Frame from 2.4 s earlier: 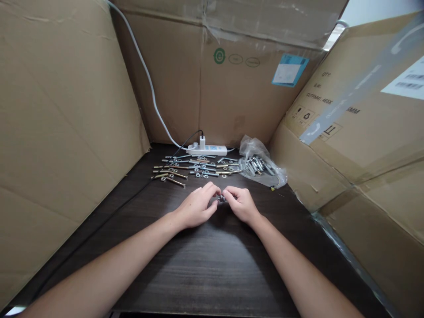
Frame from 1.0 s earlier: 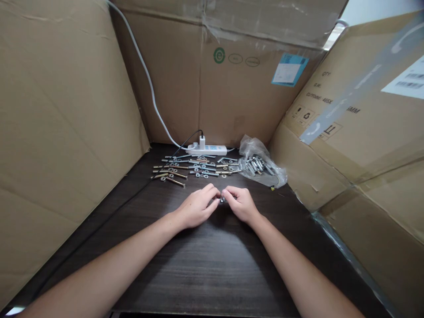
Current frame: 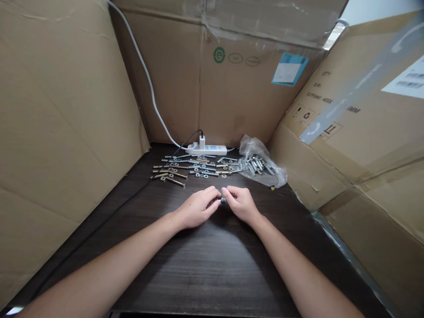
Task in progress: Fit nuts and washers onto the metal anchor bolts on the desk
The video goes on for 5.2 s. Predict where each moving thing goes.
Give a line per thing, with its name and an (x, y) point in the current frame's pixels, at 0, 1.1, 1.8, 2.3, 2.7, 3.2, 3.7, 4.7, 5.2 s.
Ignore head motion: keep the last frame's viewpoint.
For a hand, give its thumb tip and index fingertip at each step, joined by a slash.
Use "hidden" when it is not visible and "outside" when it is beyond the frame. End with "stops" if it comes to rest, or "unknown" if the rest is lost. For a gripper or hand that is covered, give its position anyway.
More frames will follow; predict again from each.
silver anchor bolt with nut: (223, 201) (221, 201) (221, 201) (222, 188) (265, 163) (262, 165) hidden hidden hidden
long brass anchor bolt: (176, 182) (176, 182) (176, 182) (176, 182) (176, 182) (176, 182) (176, 182) (182, 187) (226, 183)
small metal washer: hidden hidden hidden hidden hidden hidden hidden (167, 188) (206, 203)
left hand: (219, 203)/(221, 205) (220, 203)/(219, 205) (220, 204)/(218, 204) (211, 190)/(212, 187) (208, 193)/(211, 195) (207, 195)/(210, 198) (195, 187)/(198, 185) (164, 187)/(166, 187) (200, 185)/(201, 184)
right hand: (223, 191)/(233, 203) (221, 193)/(228, 205) (222, 192)/(226, 204) (226, 191)/(223, 189) (266, 164)/(266, 165) (264, 165)/(263, 165) (214, 181)/(211, 181) (193, 189)/(192, 189) (234, 188)/(232, 188)

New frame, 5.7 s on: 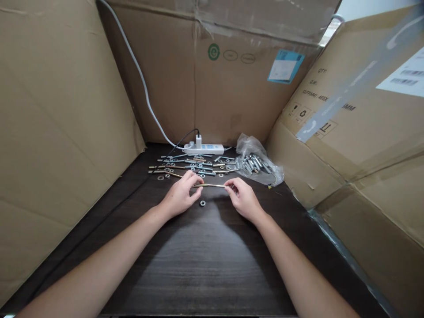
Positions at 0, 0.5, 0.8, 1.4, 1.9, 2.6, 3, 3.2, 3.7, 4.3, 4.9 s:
long brass anchor bolt: (214, 185) (209, 195) (210, 192) (214, 194) (219, 193) (217, 195) (217, 195) (217, 197) stops
small metal washer: (203, 203) (203, 203) (203, 203) (203, 203) (202, 203) (205, 193) hidden hidden hidden hidden hidden
left hand: (201, 189)/(203, 186) (209, 198)/(210, 196) (206, 192)/(205, 191) (208, 195)/(208, 195) (202, 206)/(202, 204) (205, 198)/(205, 195) (209, 197)/(207, 196) (208, 195)/(206, 198) (208, 199)/(210, 195) (208, 195)/(207, 196) (206, 197)/(206, 196)
right hand: (227, 188)/(225, 188) (215, 198)/(211, 195) (218, 196)/(213, 194) (222, 197)/(217, 200) (228, 193)/(227, 201) (225, 195)/(225, 204) (225, 195)/(226, 204) (222, 195)/(226, 205) (219, 193)/(229, 204) stops

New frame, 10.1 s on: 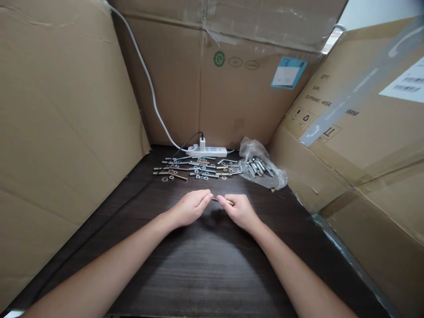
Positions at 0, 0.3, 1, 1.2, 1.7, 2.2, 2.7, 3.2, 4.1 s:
long brass anchor bolt: (222, 201) (222, 200) (223, 199) (223, 198) (222, 195) (244, 176) (257, 165) stops
long silver anchor bolt: (211, 176) (211, 176) (211, 176) (211, 176) (211, 176) (211, 176) (211, 176) (211, 176) (211, 186)
left hand: (212, 196)/(207, 207) (216, 202)/(212, 205) (215, 203)/(214, 197) (214, 197)/(213, 201) (212, 197)/(213, 195) (206, 195)/(208, 196) (203, 194)/(205, 197) (186, 181)/(190, 181) (196, 187)/(195, 187)
right hand: (218, 199)/(234, 209) (223, 192)/(235, 205) (230, 189)/(236, 207) stops

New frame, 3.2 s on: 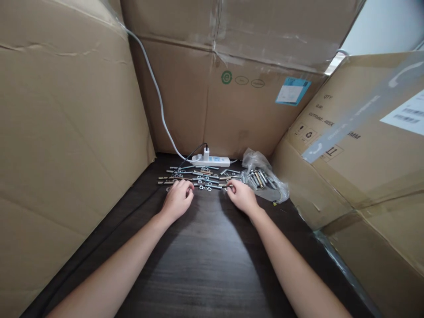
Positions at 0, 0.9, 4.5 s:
long silver anchor bolt: (215, 186) (215, 197) (260, 215)
rusty brown anchor sleeve: hidden (202, 195) (211, 203)
left hand: (191, 192)/(194, 192) (200, 198)/(199, 198) (206, 205)/(207, 204)
right hand: (231, 189)/(229, 188) (222, 202)/(221, 202) (272, 219)/(262, 221)

